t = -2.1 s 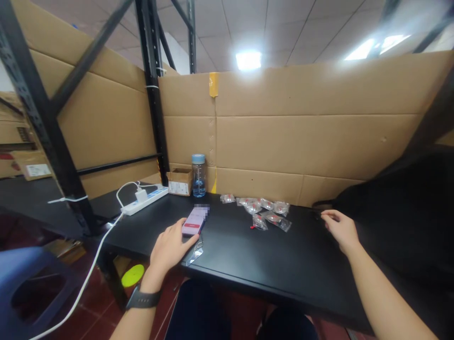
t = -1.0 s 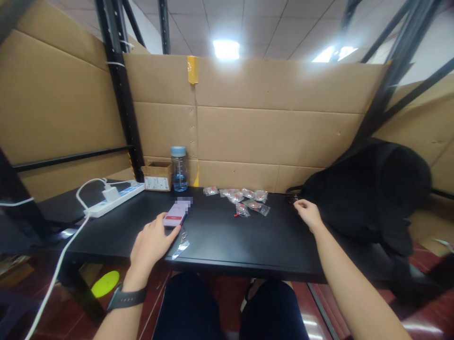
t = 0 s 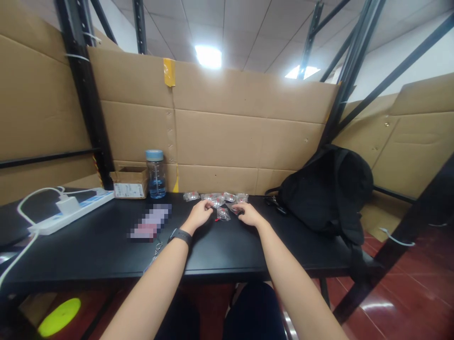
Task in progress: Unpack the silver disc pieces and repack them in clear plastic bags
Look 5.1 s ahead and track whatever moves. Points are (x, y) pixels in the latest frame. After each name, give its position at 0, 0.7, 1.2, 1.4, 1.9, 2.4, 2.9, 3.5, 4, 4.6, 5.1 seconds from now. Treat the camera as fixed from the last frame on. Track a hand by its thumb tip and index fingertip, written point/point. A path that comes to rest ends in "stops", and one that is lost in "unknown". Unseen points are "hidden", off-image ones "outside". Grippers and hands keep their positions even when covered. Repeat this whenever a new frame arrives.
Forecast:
clear plastic bag: (236, 209) (234, 210) (239, 208) (239, 208) (233, 213) (229, 215) (236, 213) (252, 213) (259, 214) stops
silver disc pair with red cord: (234, 208) (234, 210) (239, 208) (239, 209) (233, 213) (231, 215) (235, 220) (239, 223) stops
silver disc pair with red cord: (223, 214) (223, 214) (223, 214) (223, 214) (223, 214) (223, 214) (223, 214) (223, 214) (225, 212) (218, 210) (216, 208)
left hand: (210, 210)/(213, 207) (213, 210)/(216, 210) (214, 218)/(217, 209) (212, 217)/(216, 209) (210, 216)/(214, 209) (209, 217)/(213, 211) (211, 217)/(214, 213) (209, 217)/(215, 219) (213, 213)/(218, 212) (221, 216)/(221, 211) (215, 214)/(219, 208)
right hand: (240, 217)/(232, 208) (237, 217)/(232, 209) (242, 202)/(239, 203) (241, 203)/(239, 203) (235, 208)/(234, 208) (234, 220)/(234, 208) (239, 203)/(241, 196) (246, 203)/(244, 198) (229, 213)/(224, 209) (223, 215)/(223, 212) (226, 209)/(228, 211)

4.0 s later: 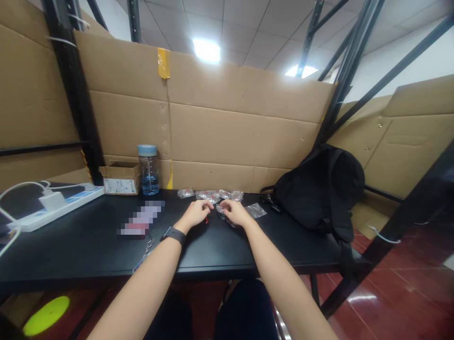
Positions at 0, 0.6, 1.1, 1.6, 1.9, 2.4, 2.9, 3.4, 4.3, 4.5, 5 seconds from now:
clear plastic bag: (220, 210) (215, 208) (215, 208) (215, 206) (213, 208) (218, 214) (219, 214) (220, 205) (257, 200) (255, 200) (251, 200)
silver disc pair with red cord: (220, 210) (213, 207) (211, 206) (211, 204) (212, 204) (218, 210) (219, 213) (217, 218) stops
left hand: (207, 210)/(213, 210) (215, 214)/(216, 209) (209, 212)/(213, 205) (217, 209)/(217, 203) (213, 204)/(212, 203) (216, 211)/(216, 212) (216, 207)/(216, 208) (216, 209)/(216, 209) (210, 207)/(211, 199) stops
right hand: (224, 210)/(219, 206) (218, 213)/(217, 210) (221, 206)/(223, 209) (219, 203)/(220, 202) (219, 207)/(220, 202) (222, 203)/(221, 204) (223, 201)/(221, 200) (224, 197)/(223, 198) (258, 202)/(263, 194) (254, 205)/(259, 197) (253, 207)/(253, 198)

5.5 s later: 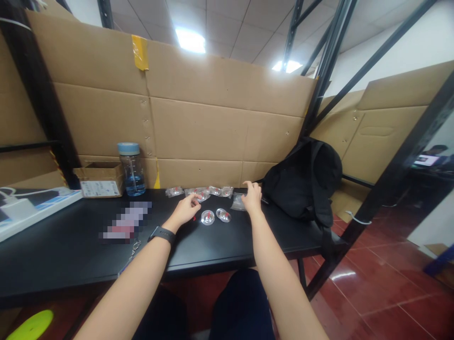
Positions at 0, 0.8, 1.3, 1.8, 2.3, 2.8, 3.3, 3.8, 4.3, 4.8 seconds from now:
smartphone: (127, 220) (127, 220) (127, 220) (127, 220) (127, 220) (127, 220) (127, 220) (136, 211) (132, 212) (119, 208)
clear plastic bag: (239, 202) (244, 198) (244, 198) (244, 196) (243, 193) stops
clear plastic bag: (240, 197) (244, 193) (244, 194) (243, 193) (244, 191) stops
left hand: (199, 206)/(201, 201) (200, 207)/(202, 205) (200, 207)/(202, 204) (200, 207)/(202, 204) (192, 208)/(194, 201) (190, 208)/(193, 204) (192, 200)/(193, 196) (143, 221)/(123, 200) (134, 220)/(119, 205) (122, 217)/(96, 205)
right hand: (245, 196)/(243, 185) (244, 205)/(240, 199) (245, 202)/(242, 199) (245, 200)/(240, 196) (242, 196)/(241, 194) (242, 190)/(240, 188) (236, 192)/(233, 189) (231, 192)/(230, 189) (228, 195)/(226, 192) (228, 197)/(225, 190)

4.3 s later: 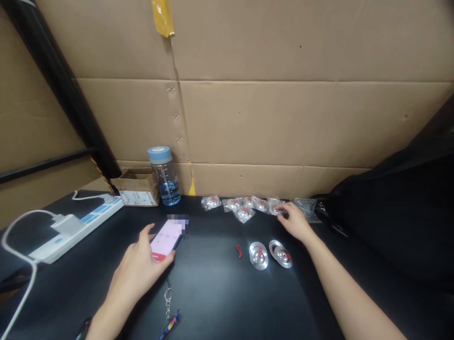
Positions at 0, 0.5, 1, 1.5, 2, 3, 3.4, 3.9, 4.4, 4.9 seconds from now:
smartphone: (167, 239) (154, 226) (146, 242) stops
clear plastic bag: (275, 207) (276, 208) (277, 211) (278, 213) (260, 231) (274, 238) (270, 230) (261, 230) (264, 224) (261, 222)
silver disc pair with red cord: (275, 207) (276, 208) (277, 210) (278, 213) (263, 226) (280, 277) stops
left hand: (169, 247)/(153, 225) (158, 236)/(133, 220) (203, 216)/(200, 203) (244, 226)/(246, 225) (263, 243)/(265, 227) (267, 244)/(267, 244) (265, 232)/(261, 225) (257, 228)/(262, 219) (255, 220)/(252, 217) (251, 218)/(248, 215)
right hand: (280, 214)/(275, 209) (279, 218)/(274, 205) (286, 224)/(276, 207) (281, 224)/(277, 213) (263, 230)/(265, 227) (275, 221)/(278, 222) (271, 220)/(273, 217) (261, 233)/(259, 221) (266, 223)/(265, 214) (268, 220)/(263, 215)

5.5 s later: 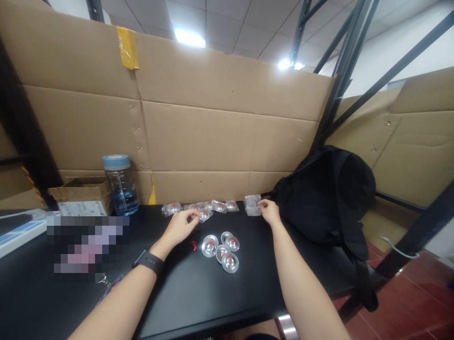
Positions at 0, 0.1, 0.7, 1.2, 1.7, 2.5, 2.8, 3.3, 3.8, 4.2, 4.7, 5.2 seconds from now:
clear plastic bag: (219, 206) (219, 206) (219, 206) (219, 206) (219, 206) (218, 206) (220, 205) (214, 209) (221, 220) (217, 219) (217, 223) (215, 220)
silver disc pair with red cord: (219, 206) (219, 206) (219, 206) (219, 206) (219, 206) (218, 206) (220, 205) (214, 208) (218, 211) (214, 213) (214, 222) (205, 256)
small red cord piece: (194, 246) (194, 246) (193, 243) (194, 235) (181, 231) hidden hidden hidden hidden hidden hidden hidden
left hand: (199, 218)/(201, 219) (198, 219)/(201, 220) (189, 244)/(198, 241) (191, 236)/(193, 237) (177, 236)/(178, 234) (200, 230)/(211, 224) (199, 227)/(209, 223) (208, 215)/(212, 213) (213, 231)/(211, 226) (212, 227)/(206, 219) (210, 225)/(209, 224) (210, 221)/(211, 218)
right hand: (262, 206)/(258, 205) (259, 208)/(255, 206) (254, 206)/(251, 206) (229, 214)/(226, 214) (228, 218)/(225, 219) (222, 214)/(220, 203) (225, 210)/(223, 205) (220, 209)/(217, 210) (223, 210)/(224, 209) (223, 209)/(229, 218) (220, 213)/(225, 220) (220, 206)/(222, 212)

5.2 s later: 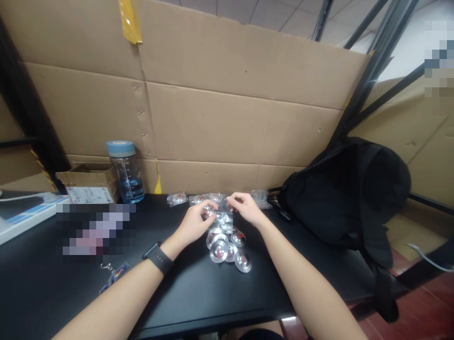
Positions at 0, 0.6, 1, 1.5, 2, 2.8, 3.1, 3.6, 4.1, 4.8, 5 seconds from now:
clear plastic bag: (221, 213) (220, 207) (241, 190) (258, 196) stops
clear plastic bag: (239, 199) (239, 199) (239, 199) (239, 199) (239, 199) (236, 200) (235, 204) (233, 203) (221, 226) (225, 219) (225, 217)
silver disc pair with red cord: (239, 199) (239, 199) (239, 199) (239, 199) (239, 199) (236, 200) (235, 205) (235, 203) (220, 219) (226, 241) (226, 241)
left hand: (216, 215)/(217, 211) (215, 210)/(215, 200) (214, 212)/(214, 198) (209, 213)/(214, 208) (209, 214)/(214, 211) (210, 215)/(216, 215) (210, 215)/(216, 215) (213, 210)/(215, 203) (221, 232)/(224, 211) (219, 220)/(220, 217) (217, 214)/(217, 213)
right hand: (227, 200)/(229, 206) (226, 205)/(228, 202) (244, 194)/(249, 187) (268, 199)/(265, 199) (257, 202)/(255, 203) (238, 209)/(232, 199) (235, 212)/(230, 203) (233, 202)/(231, 196) (226, 215)/(222, 207) (227, 209)/(226, 204) (228, 206)/(228, 195)

